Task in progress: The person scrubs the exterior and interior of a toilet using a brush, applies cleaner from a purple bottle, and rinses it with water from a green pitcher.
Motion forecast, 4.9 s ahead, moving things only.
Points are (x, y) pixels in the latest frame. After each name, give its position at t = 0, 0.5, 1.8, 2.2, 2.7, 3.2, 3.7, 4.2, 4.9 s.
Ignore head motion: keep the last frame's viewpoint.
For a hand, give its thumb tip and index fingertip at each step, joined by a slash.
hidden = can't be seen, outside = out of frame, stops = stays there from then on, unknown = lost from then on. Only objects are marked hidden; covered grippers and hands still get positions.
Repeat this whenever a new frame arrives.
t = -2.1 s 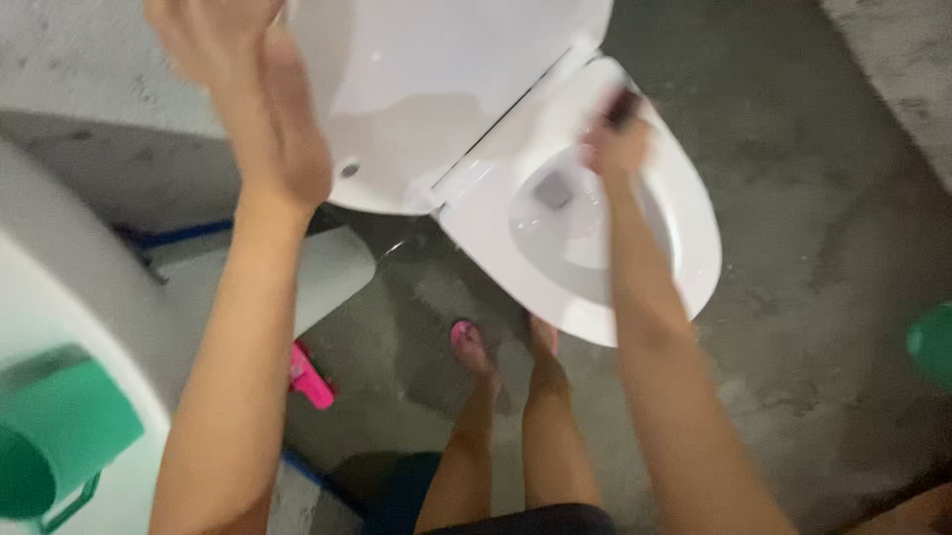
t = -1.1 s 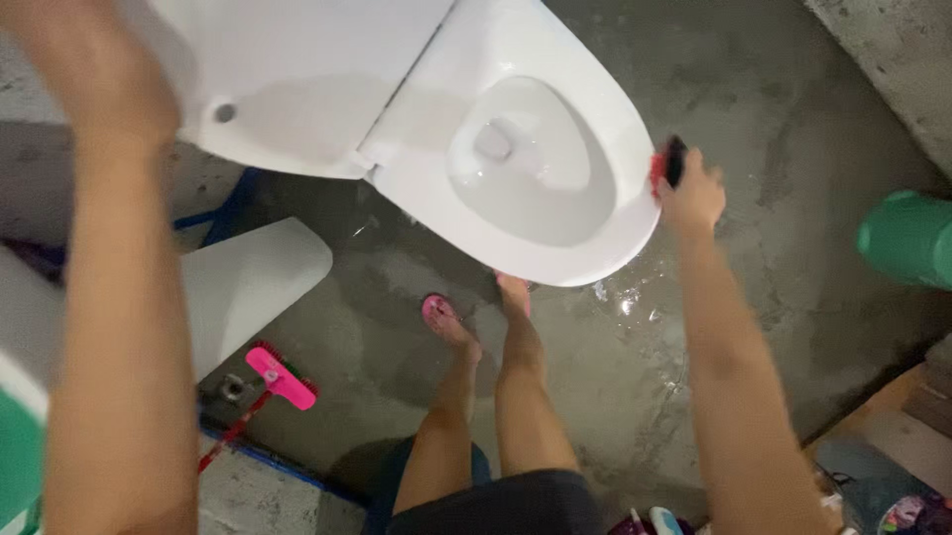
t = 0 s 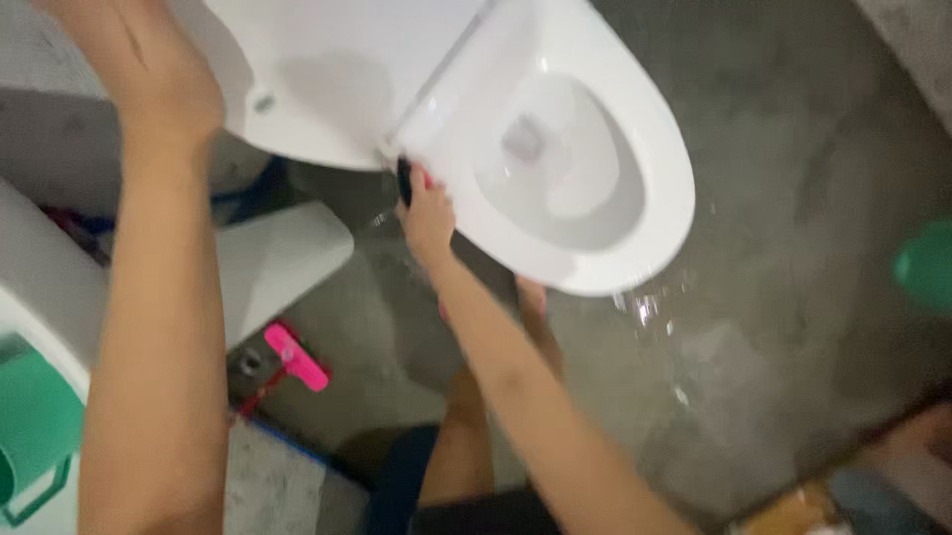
red and black scrub brush: (408, 180) (449, 144) (663, 174) (619, 138) (617, 214) (478, 221) (524, 238) (414, 19) outside
right hand: (425, 204)/(443, 176) (435, 165)/(467, 144) (652, 156)/(682, 152) (613, 162)/(635, 131) (626, 200)/(643, 188) (479, 251)/(498, 220) (520, 235)/(532, 212) (362, 7)/outside outside

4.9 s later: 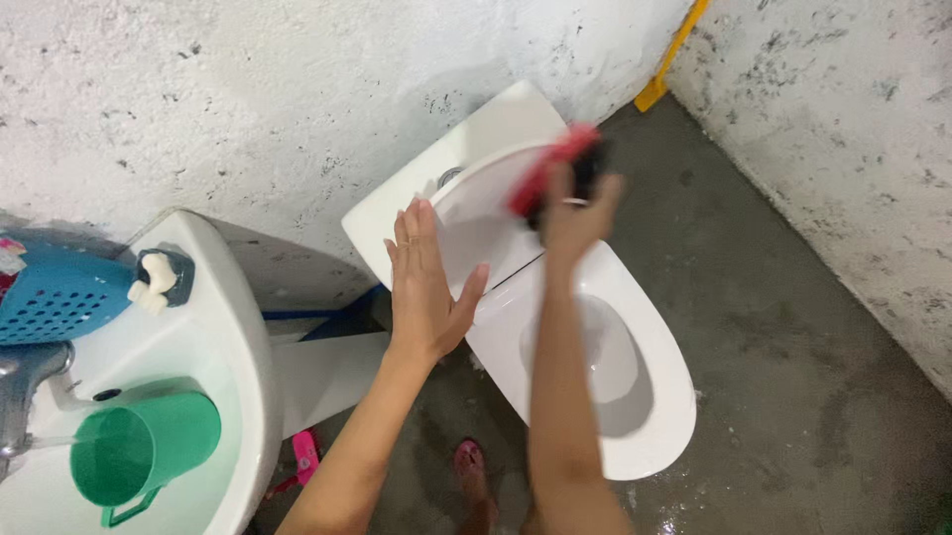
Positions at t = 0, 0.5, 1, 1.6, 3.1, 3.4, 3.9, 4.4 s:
red and black scrub brush: (561, 175) (578, 232) (572, 251) (675, 320) (696, 372) (676, 452) outside (793, 503)
white toilet seat: (591, 361) (591, 361) (591, 361) (591, 361) (591, 361) (599, 347) (662, 360) (566, 239)
left hand: (482, 268)/(416, 204) (472, 276)/(414, 209) (453, 271)/(396, 197) (541, 334)/(521, 288) (557, 424)/(558, 423) (542, 414)/(549, 421) (504, 396)/(517, 402) (455, 279)/(463, 297)
right hand: (540, 190)/(569, 192) (573, 214)/(598, 220) (570, 229)/(595, 234) (665, 281)/(687, 284) (685, 384)/(705, 378) (670, 451)/(694, 439) outside (793, 500)/(807, 492)

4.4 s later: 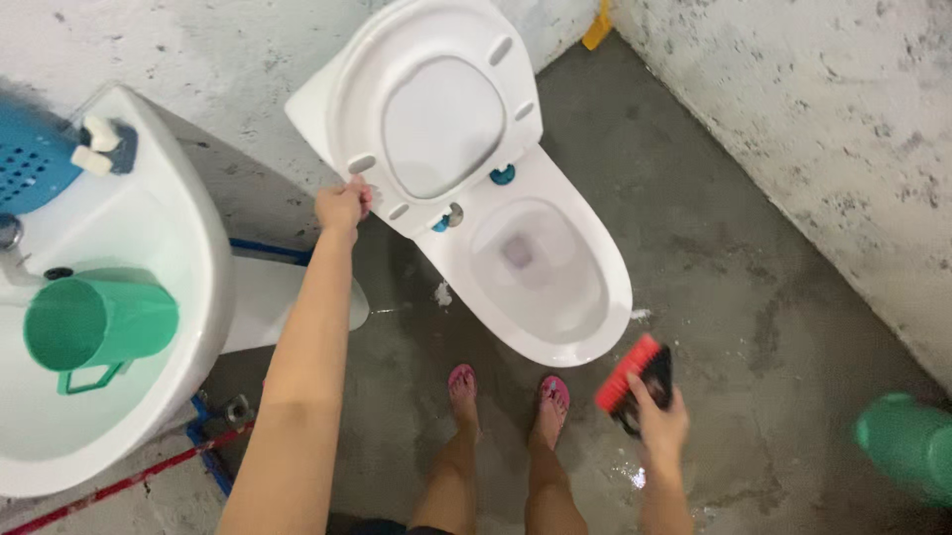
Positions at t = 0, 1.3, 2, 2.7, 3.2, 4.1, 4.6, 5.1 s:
red and black scrub brush: (637, 382) (465, 85) (488, 125) (399, 70) (338, 193) (450, 230) (504, 195) (473, 219)
white toilet seat: (439, 122) (336, 60) (386, 43) (378, 78) (385, 85) (395, 85) (418, 78) (408, 86)
left hand: (358, 174)/(366, 192) (322, 54)/(321, 31) (309, 30)/(317, 10) (313, 40)/(322, 21) (332, 54)/(332, 26) (324, 40)/(329, 12) (340, 39)/(347, 16) (326, 38)/(331, 17)
right hand: (633, 376)/(653, 376) (457, 62)/(499, 63) (490, 124)/(518, 128) (392, 71)/(442, 73) (340, 189)/(378, 193) (462, 213)/(484, 216) (491, 188)/(512, 186) (481, 205)/(501, 202)

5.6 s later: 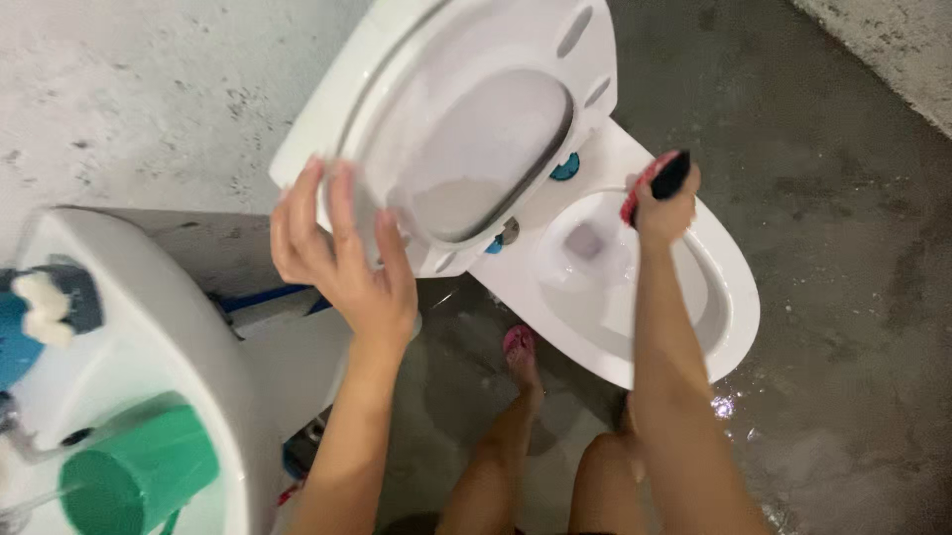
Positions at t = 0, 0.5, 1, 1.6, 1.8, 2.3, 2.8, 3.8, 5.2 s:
red and black scrub brush: (656, 183) (523, 235) (544, 234) (525, 265) (529, 267) (536, 273) (603, 151) (780, 282) (569, 255)
white toilet seat: (479, 137) (470, 131) (467, 142) (459, 146) (454, 144) (468, 142) (497, 148) stops
left hand: (383, 208)/(348, 171) (407, 225)/(317, 192) (401, 242)/(330, 200) (399, 252)/(334, 215) (398, 252)/(329, 214) (401, 258)/(345, 216) (474, 308)/(412, 283) (655, 341)/(624, 295) (568, 379)/(542, 344)
right hand: (628, 180)/(652, 166) (517, 227)/(547, 198) (535, 231)/(555, 238) (516, 232)/(525, 233) (481, 270)/(486, 266) (549, 254)/(555, 246) (620, 162)/(623, 158) (771, 268)/(776, 272) (568, 267)/(575, 257)

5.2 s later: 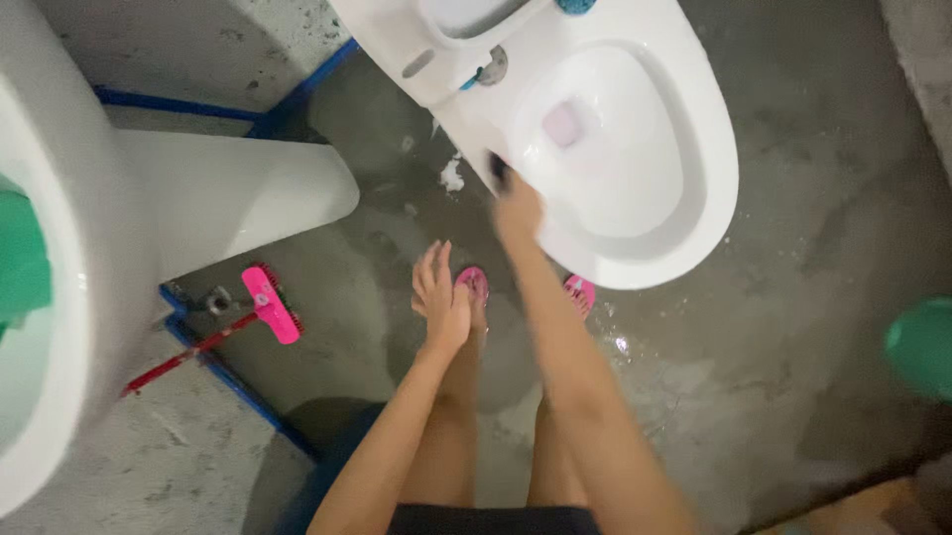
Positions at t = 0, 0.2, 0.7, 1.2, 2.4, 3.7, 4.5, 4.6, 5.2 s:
red and black scrub brush: (498, 172) (524, 198) (652, 237) (608, 257) (609, 257) (673, 98) (652, 187) (631, 247) (616, 242)
left hand: (462, 284)/(446, 246) (463, 282)/(447, 244) (470, 273)/(454, 242) (475, 276)/(463, 242) (493, 259)/(475, 225) (446, 265)/(425, 235) (431, 267)/(406, 223) (415, 268)/(387, 221) (447, 276)/(423, 233)
right hand: (494, 184)/(503, 177) (509, 188)/(525, 200) (619, 257)/(623, 243) (609, 248)/(625, 245) (599, 246)/(597, 235) (631, 112)/(643, 107) (636, 183)/(652, 185) (611, 232)/(628, 236) (623, 232)/(629, 234)

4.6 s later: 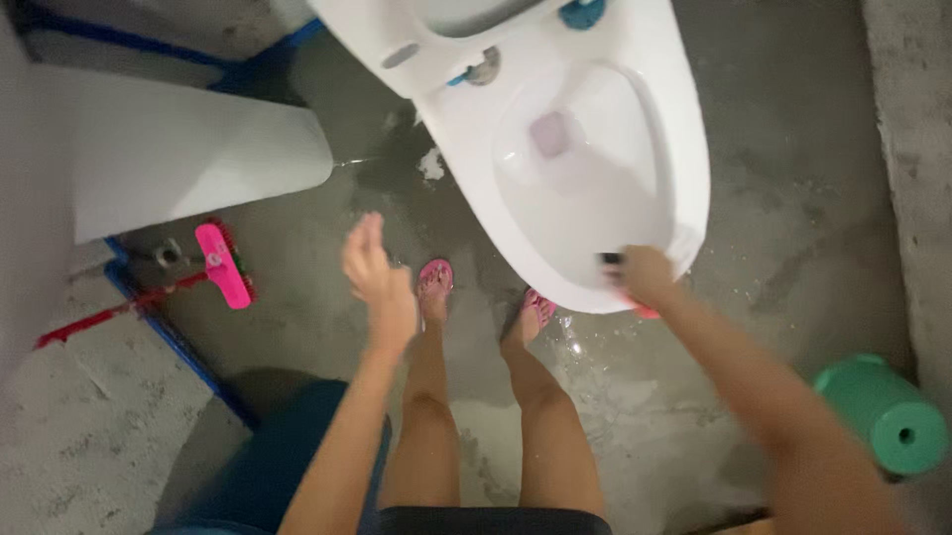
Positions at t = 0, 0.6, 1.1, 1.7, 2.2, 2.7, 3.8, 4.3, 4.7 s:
red and black scrub brush: (625, 278) (612, 271) (585, 255) (626, 280) (434, 296) (325, 294) (263, 284) (292, 307) (309, 287)
left hand: (404, 271)/(382, 216) (437, 287)/(419, 235) (441, 301)/(425, 252) (447, 306)/(435, 266) (412, 299)/(400, 292) (321, 290)/(310, 280) (280, 295)/(275, 296) (290, 310)/(292, 312) (313, 301)/(324, 294)
right hand: (608, 260)/(624, 266) (622, 263)/(626, 266) (588, 252)/(597, 250) (615, 282)/(629, 260) (421, 328)/(420, 296) (55, 200)/(85, 209) (41, 111)/(62, 149) (84, 53)/(127, 80) (22, 110)/(47, 149)

